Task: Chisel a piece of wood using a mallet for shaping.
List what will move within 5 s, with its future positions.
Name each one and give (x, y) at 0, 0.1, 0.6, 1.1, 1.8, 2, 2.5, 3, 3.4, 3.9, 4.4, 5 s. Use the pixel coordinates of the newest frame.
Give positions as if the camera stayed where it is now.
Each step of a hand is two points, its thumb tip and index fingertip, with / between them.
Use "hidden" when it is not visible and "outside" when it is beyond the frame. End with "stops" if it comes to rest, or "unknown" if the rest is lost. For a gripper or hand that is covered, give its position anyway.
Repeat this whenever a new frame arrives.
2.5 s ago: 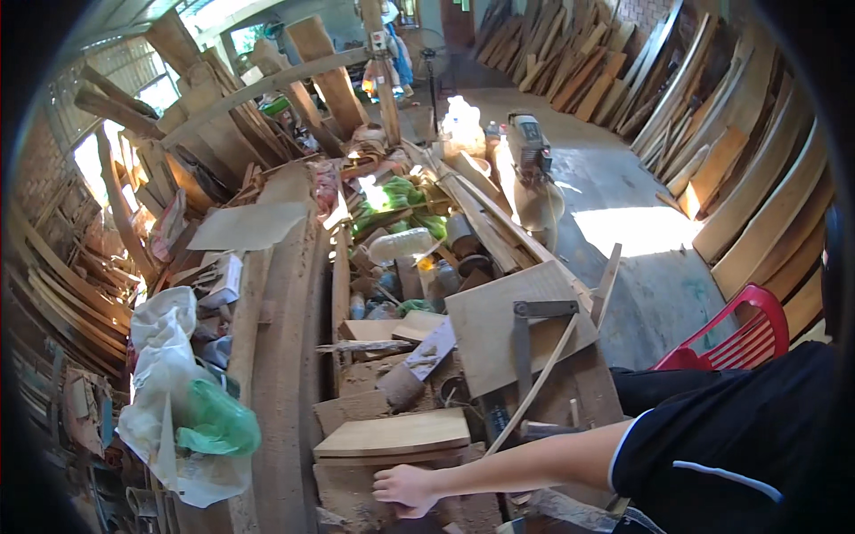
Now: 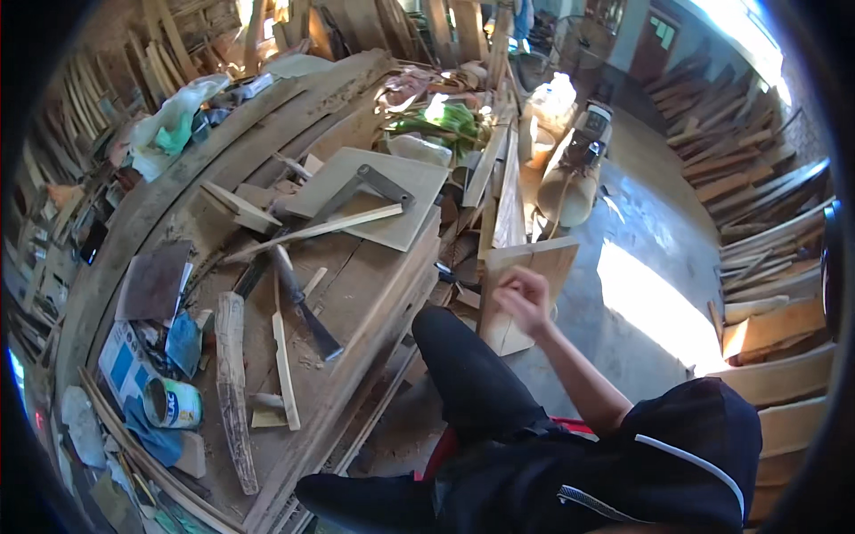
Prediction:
wide chisel with wooden handle: (302, 304) (302, 304) (302, 304) (302, 304) (302, 304) (302, 304) (306, 290) (272, 276) (253, 350) (254, 369) (248, 346) (244, 375)
rough wooden club mallet: (234, 390) (234, 390) (234, 390) (234, 390) (234, 390) (234, 390) (234, 390) (234, 390) (234, 390) (234, 390) (234, 390) (153, 381)
thin notched wood strip: (282, 358) (282, 358) (282, 358) (282, 358) (280, 361) (280, 368) (270, 350) (274, 337) (257, 305) (257, 309) (284, 324) (284, 324)
right hand: (499, 291)/(500, 288) (535, 271)/(532, 270) (523, 260)/(523, 263) (423, 348)/(427, 348) (465, 362)/(471, 359) (413, 347)/(422, 343) (289, 287)/(308, 270) (245, 272)/(252, 275) (239, 388)/(248, 381) (247, 406)/(251, 396) (243, 391)/(249, 382) (239, 413)/(242, 402)

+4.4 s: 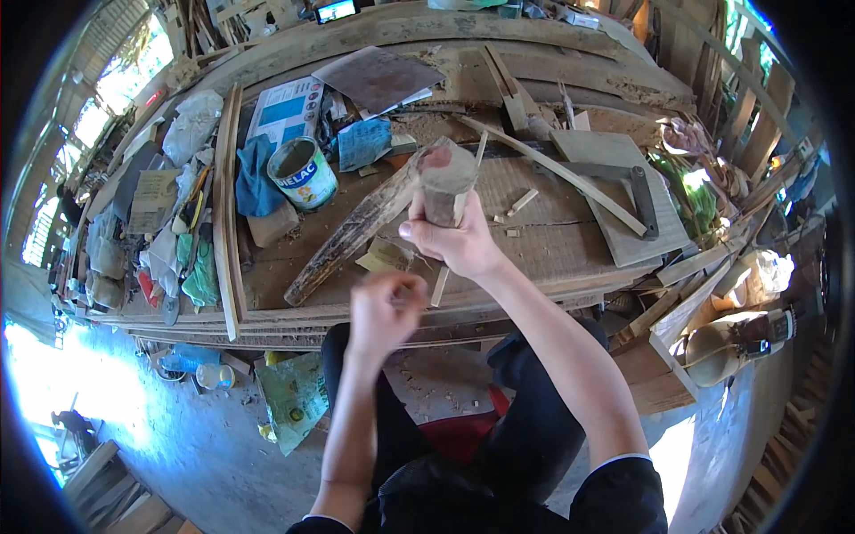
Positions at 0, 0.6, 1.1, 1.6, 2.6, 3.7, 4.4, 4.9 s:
wide chisel with wooden handle: (444, 203) (409, 219) (392, 209) (381, 220) (382, 258) (459, 292) (404, 345) (403, 323)
rough wooden club mallet: (361, 223) (310, 143) (131, 167) (229, 217) (334, 229) (341, 240) stops
thin notched wood strip: (470, 180) (470, 180) (470, 180) (470, 180) (470, 180) (450, 222) (445, 209) (454, 208)
left hand: (412, 284)/(406, 274) (303, 217)/(274, 202) (161, 324)/(130, 241) (263, 309)/(232, 265) (327, 265)/(314, 234) (459, 399)/(458, 382) (404, 408)/(390, 370) (391, 395)/(392, 362)
right hand: (400, 233)/(412, 231) (371, 245)/(382, 238) (368, 243)/(371, 230) (364, 250)/(376, 243) (376, 280)/(374, 246) (421, 193)/(427, 197) (425, 186)/(431, 190) (434, 184)/(440, 189)

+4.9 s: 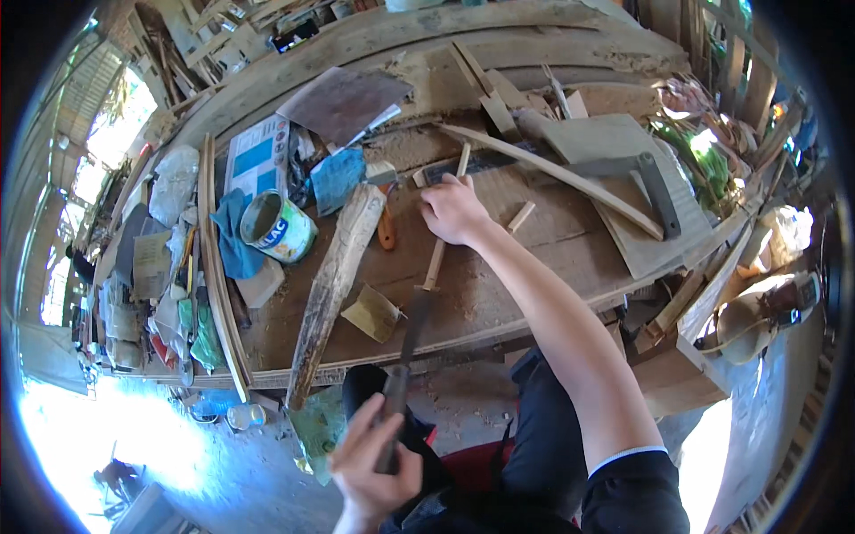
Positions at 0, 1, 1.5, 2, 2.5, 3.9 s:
wide chisel with wooden handle: (398, 380) (398, 372) (398, 416) (454, 268) (463, 205) (429, 184)
thin notched wood strip: (444, 238) (427, 237) (418, 264) (418, 264) (432, 274) (425, 295)
left hand: (396, 451)/(392, 421) (413, 419)/(397, 391) (413, 446)/(395, 420) (408, 406)/(376, 374) (421, 325)/(414, 337) (426, 327)/(416, 340)
right hand: (421, 211)/(429, 213) (436, 286)/(432, 277) (392, 364)/(379, 361) (493, 212)/(445, 260) (415, 214)/(443, 237) (409, 168)/(419, 184)

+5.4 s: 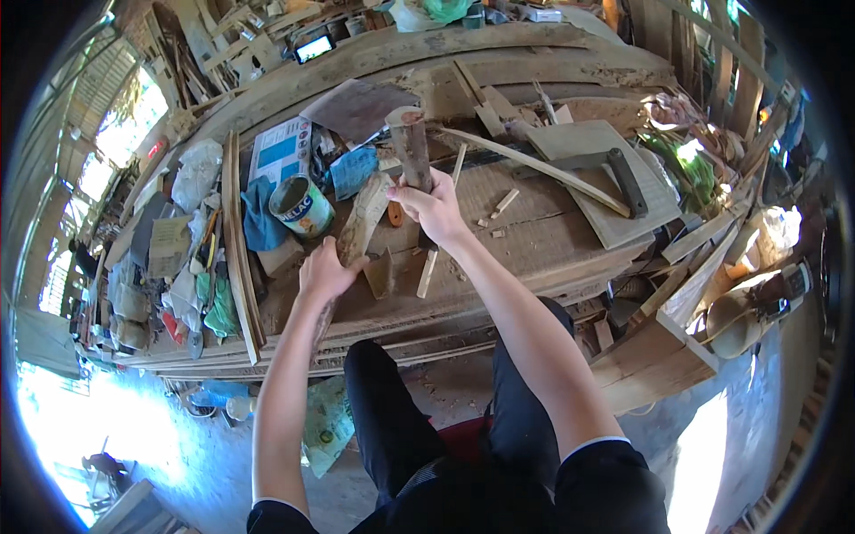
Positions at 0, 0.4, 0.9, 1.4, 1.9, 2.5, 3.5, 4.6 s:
wide chisel with wooden handle: (417, 174) (410, 174) (407, 178) (457, 175) (451, 174) (459, 190) (469, 193) (471, 172)
rough wooden club mallet: (350, 247) (180, 125) (323, 147) (357, 228) (345, 245) stops
thin notched wood strip: (438, 238) (438, 238) (438, 238) (438, 238) (428, 254) (432, 257) (433, 261) (436, 254)
left hand: (359, 258)/(330, 249) (207, 92)/(203, 87) (339, 144)/(306, 88) (362, 247)/(337, 215) (426, 291)/(412, 288) (428, 290)/(424, 298) (422, 289)/(416, 293) (423, 285)/(416, 292)
right hand: (387, 196)/(401, 195) (384, 197)/(400, 195) (382, 201)/(399, 197) (435, 162)/(447, 170) (433, 162)/(449, 174) (444, 163)/(461, 173) (457, 170)/(473, 178) (452, 155)/(470, 168)

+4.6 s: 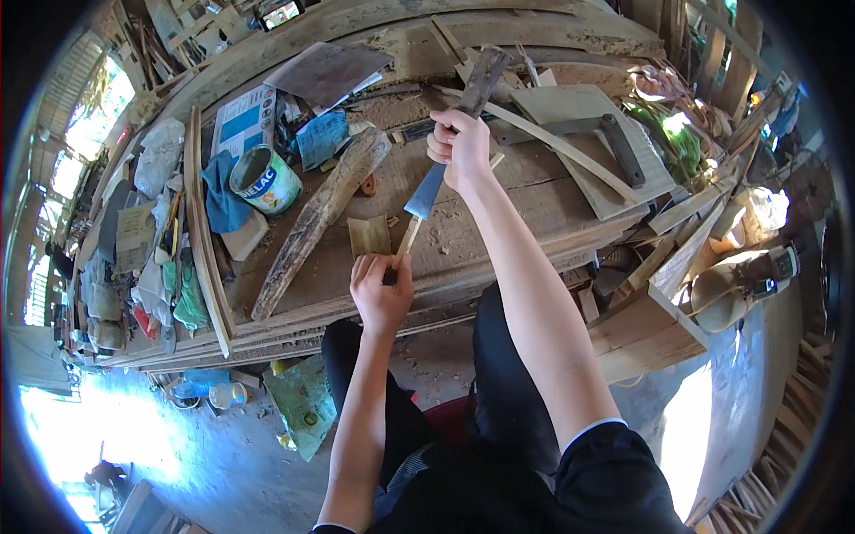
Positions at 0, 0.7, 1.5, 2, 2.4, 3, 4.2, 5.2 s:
wide chisel with wooden handle: (456, 133) (436, 129) (452, 157) (459, 148) (416, 130) (370, 169) (364, 189) (296, 297)
thin notched wood strip: (417, 224) (418, 221) (422, 203) (430, 171) (400, 126) (288, 165) (371, 109) (474, 166)
left hand: (404, 259)/(396, 267) (408, 259)/(400, 269) (409, 259)/(402, 266) (405, 258)/(395, 263) (409, 261)/(394, 264) (403, 271)/(391, 266) (415, 249)/(386, 220) (301, 274)/(307, 283)
right hand: (435, 114)/(455, 129) (403, 133)/(417, 136) (435, 130)/(458, 137) (442, 119)/(467, 129) (382, 139)/(401, 133) (336, 223)/(354, 220) (346, 222)/(354, 214) (535, 48)/(513, 8)

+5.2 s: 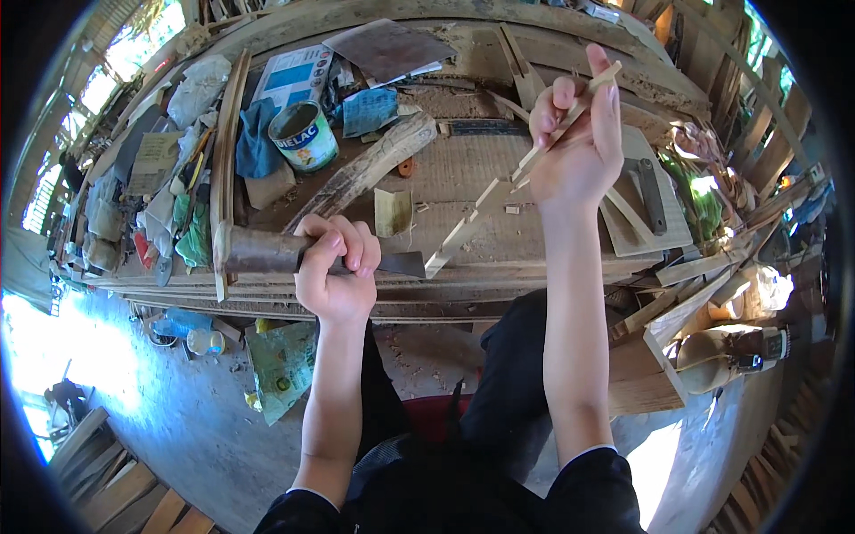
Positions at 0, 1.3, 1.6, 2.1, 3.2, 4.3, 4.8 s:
wide chisel with wooden handle: (318, 255) (349, 167) (349, 160) (384, 102) (325, 149) (479, 171) (466, 169)
thin notched wood strip: (518, 174) (546, 152) (546, 152) (592, 138) (574, 155) (548, 180) (555, 184)
left hand: (329, 233)/(332, 244) (391, 151)/(387, 165) (389, 142)/(390, 167) (400, 81)/(391, 116) (375, 169)/(380, 181) (473, 172)/(461, 153) (460, 244)/(450, 234)
right hand: (609, 81)/(596, 39) (668, 76)/(656, 30) (660, 64)/(636, 25) (746, 79)/(716, 37) (668, 97)/(633, 81) (608, 130)/(584, 150) (624, 122)/(609, 151)

